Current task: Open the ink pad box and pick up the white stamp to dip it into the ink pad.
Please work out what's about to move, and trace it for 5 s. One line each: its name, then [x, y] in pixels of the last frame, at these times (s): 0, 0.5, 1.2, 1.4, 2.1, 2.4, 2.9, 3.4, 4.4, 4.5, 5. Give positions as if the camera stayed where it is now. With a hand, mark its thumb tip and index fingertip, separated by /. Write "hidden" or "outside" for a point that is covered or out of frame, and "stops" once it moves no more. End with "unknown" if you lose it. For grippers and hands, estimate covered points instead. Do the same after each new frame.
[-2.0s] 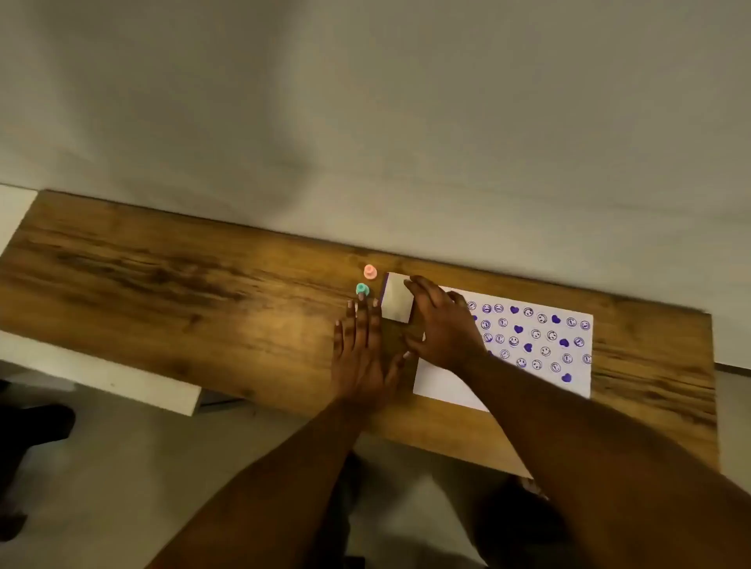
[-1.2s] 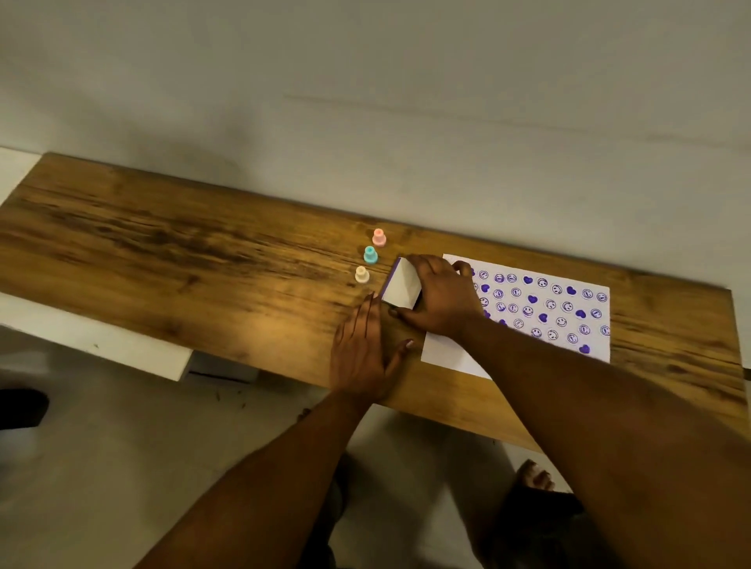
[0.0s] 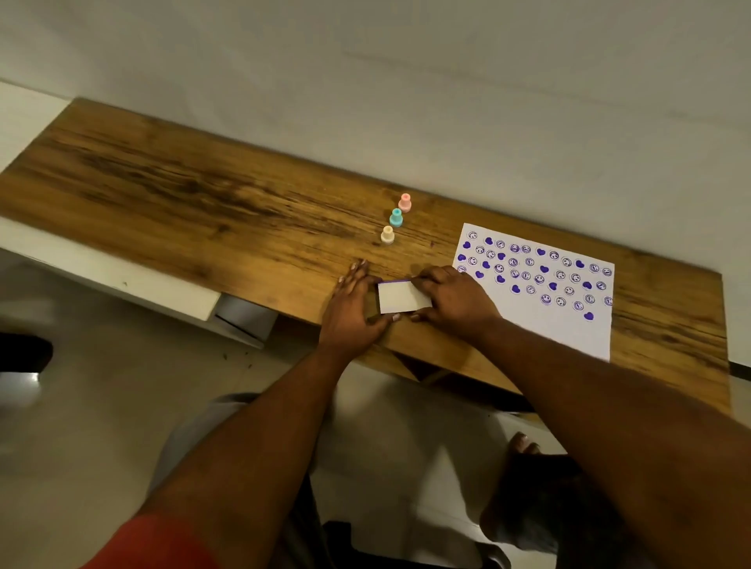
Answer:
purple ink pad box with white lid: [404, 297] [405, 290] [405, 281] [402, 291] [402, 291] [402, 291] [402, 291] [402, 291] [403, 289] [400, 289] [403, 280]
white stamp: [387, 235] [387, 235] [387, 235] [387, 235] [356, 255] [368, 260] [374, 263] [396, 272] hidden hidden [401, 296]
white stamp cap: hidden hidden hidden hidden [352, 262] [365, 268] [368, 274] [372, 281] hidden hidden hidden
left hand: [396, 312]/[376, 277] [398, 312]/[374, 272] [399, 312]/[375, 273] [399, 312]/[376, 275] [356, 268]/[347, 251] [365, 274]/[357, 259] [372, 281]/[368, 265] [375, 287]/[369, 272] [407, 308]/[393, 279] stops
right hand: [414, 311]/[412, 274] [416, 266]/[414, 272] [412, 258]/[413, 250] [407, 235]/[410, 220] [352, 251]/[359, 248] [363, 254]/[379, 261] [367, 262]/[384, 267] [393, 270]/[407, 268] [396, 258]/[415, 257] [397, 259]/[414, 256] [408, 297]/[416, 290]

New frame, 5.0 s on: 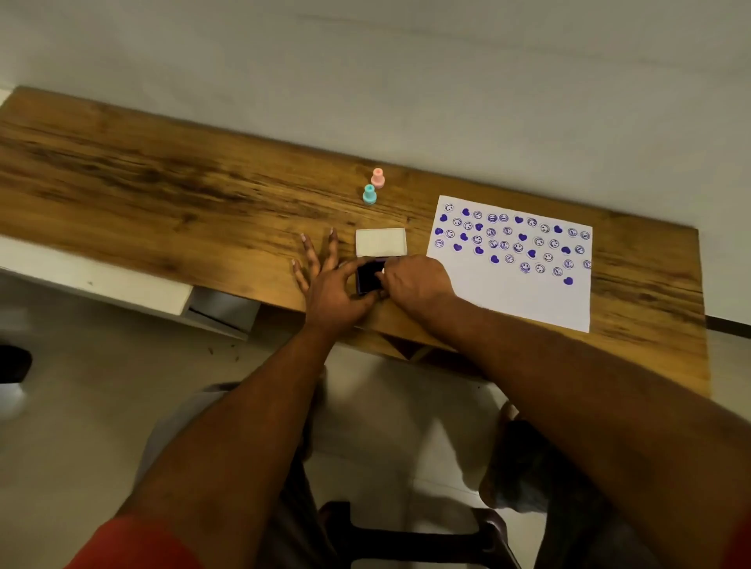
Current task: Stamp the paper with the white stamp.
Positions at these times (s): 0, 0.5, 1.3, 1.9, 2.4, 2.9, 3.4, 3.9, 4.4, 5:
white stamp: [379, 275] hidden hidden hidden hidden [489, 221] [391, 241] [341, 259] stops
left hand: [384, 289]/[369, 258] [412, 286]/[394, 245] [479, 326]/[461, 288] [478, 327]/[464, 290] [474, 326]/[464, 296] [477, 326]/[463, 287] [342, 250]/[324, 232] [344, 276]/[332, 263] stops
right hand: [385, 276]/[393, 267] [538, 250]/[551, 277] [447, 247]/[461, 257] [436, 213]/[452, 222] [433, 251]/[447, 247] [497, 216]/[481, 237] [389, 244]/[394, 230] [342, 259]/[348, 244] [338, 258]/[345, 249] [339, 259]/[346, 256]

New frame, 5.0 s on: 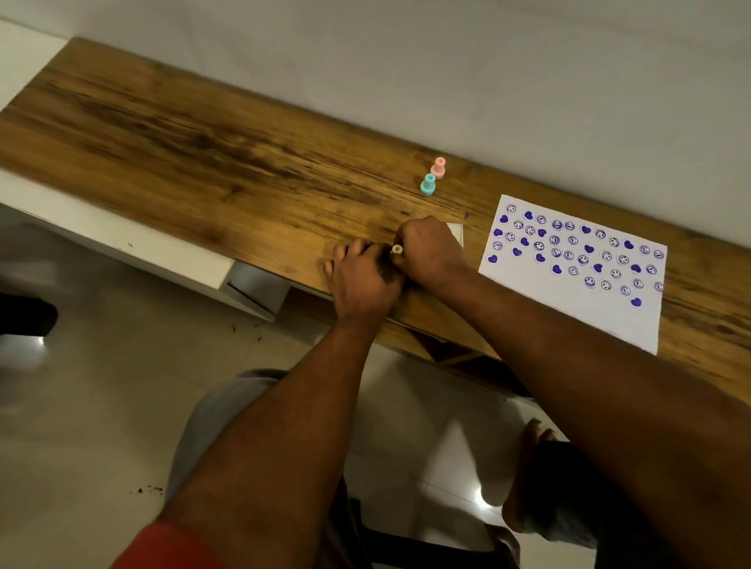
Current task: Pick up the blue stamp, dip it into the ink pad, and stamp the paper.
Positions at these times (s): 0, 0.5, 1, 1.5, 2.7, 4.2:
purple ink pad box with white lid: [455, 236] [455, 236] [455, 236] [455, 236] [455, 236] [440, 259]
white stamp: [397, 250] [383, 241] stops
blue stamp: [428, 184] [428, 184] [425, 183] [433, 190] [385, 250] [456, 258]
left hand: [399, 264]/[388, 254] [386, 246]/[370, 239] [397, 245]/[364, 224] [399, 237]/[367, 220] [386, 265]/[376, 260] [433, 283]/[418, 248]
right hand: [392, 250]/[400, 247] [435, 184]/[443, 168] [421, 182]/[432, 165] [428, 188]/[438, 175] [382, 240]/[404, 252] [444, 254]/[465, 260]

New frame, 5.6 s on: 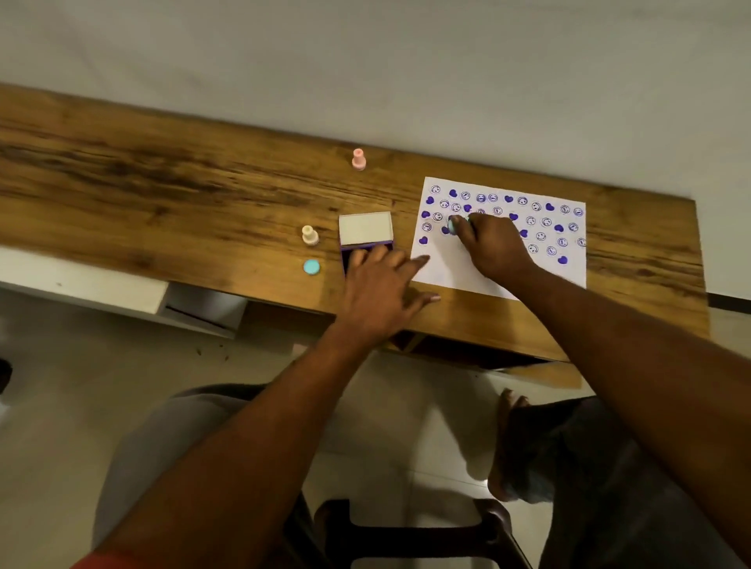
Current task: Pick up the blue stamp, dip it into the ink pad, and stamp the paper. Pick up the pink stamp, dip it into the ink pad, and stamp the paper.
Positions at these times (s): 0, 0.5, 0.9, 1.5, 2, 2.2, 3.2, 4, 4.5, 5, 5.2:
blue stamp: [452, 224] [443, 240] [441, 233] [456, 213] [469, 196] [494, 206] [312, 260] [312, 260] [303, 251] stops
pink stamp: [359, 158] [359, 158] [359, 158] [359, 158] [359, 158] [359, 158] [359, 158] [359, 158] [359, 158] [361, 185] [352, 188]
left hand: [438, 289]/[420, 250] [450, 302]/[428, 266] [450, 303]/[427, 267] [452, 303]/[428, 268] [439, 298]/[418, 252] [373, 274]/[355, 247] [315, 274]/[302, 263] [306, 272]/[301, 260] [309, 257]/[275, 242] [301, 251]/[279, 249] [319, 252]/[299, 241]
right hand: [457, 216]/[469, 245] [444, 231]/[462, 250] [440, 223]/[462, 243] [440, 240]/[452, 235] [480, 187]/[476, 216] [508, 200]/[485, 221] [307, 261]/[309, 248] [307, 262]/[314, 255] [362, 179]/[373, 150] [353, 191]/[361, 183] [342, 193]/[352, 182]

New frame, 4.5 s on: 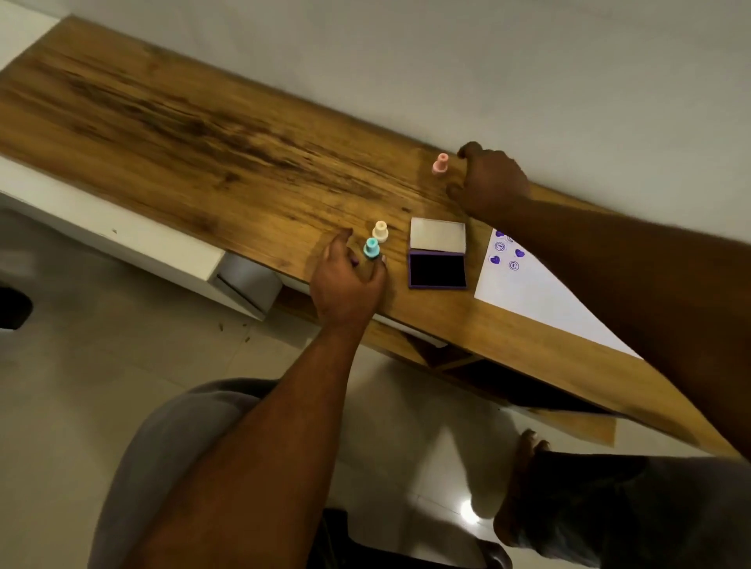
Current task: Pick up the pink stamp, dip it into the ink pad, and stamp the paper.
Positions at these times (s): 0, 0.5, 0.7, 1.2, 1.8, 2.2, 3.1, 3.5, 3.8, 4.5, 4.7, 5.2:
pink stamp: [440, 164] [438, 191] [435, 192] [396, 270] [388, 269] [402, 258] [450, 264] [442, 264] [437, 264] [545, 260] [543, 265] [534, 263]
left hand: [380, 254]/[347, 231] [376, 245]/[352, 239] [398, 250]/[376, 234] [397, 286]/[387, 262] [391, 282]/[381, 261] [396, 279]/[383, 266] [438, 280]/[420, 242] [435, 280]/[419, 244] [435, 277]/[420, 244] [515, 291]/[498, 249] [535, 310]/[517, 266] [535, 312]/[515, 274]
right hand: [449, 185]/[465, 157] [433, 195]/[442, 188] [430, 194]/[440, 185] [392, 273]/[399, 265] [384, 269]/[409, 274] [400, 256]/[418, 261] [447, 258]/[470, 266] [443, 246]/[460, 249] [439, 271]/[455, 267] [557, 252]/[548, 279] [556, 256]/[548, 285] [542, 252]/[559, 283]

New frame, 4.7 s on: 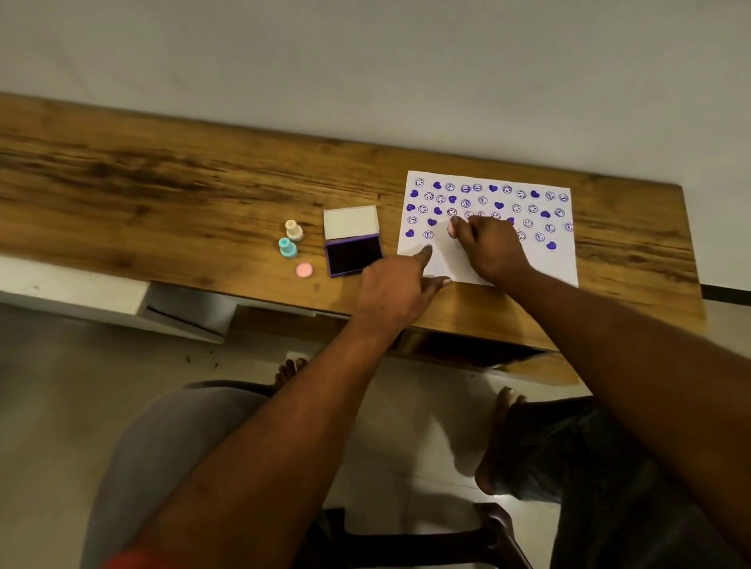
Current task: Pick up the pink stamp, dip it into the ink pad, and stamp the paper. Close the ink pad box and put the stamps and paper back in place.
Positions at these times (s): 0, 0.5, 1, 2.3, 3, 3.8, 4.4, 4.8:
pink stamp: [453, 228] [443, 227] hidden [390, 210] [301, 266] [299, 264] [281, 258] [281, 259]
left hand: [446, 271]/[425, 234] [447, 273]/[427, 241] [443, 278]/[425, 246] [319, 270]/[307, 279] [302, 276]/[289, 265] [299, 275]/[290, 269] [287, 262]/[262, 254] [343, 277]/[313, 268]
right hand: [455, 216]/[460, 245] [443, 215]/[465, 241] [436, 227]/[454, 229] [386, 210]/[390, 209] [292, 268]/[298, 254] [297, 262]/[302, 247] [346, 230]/[353, 199] [348, 238]/[348, 200]

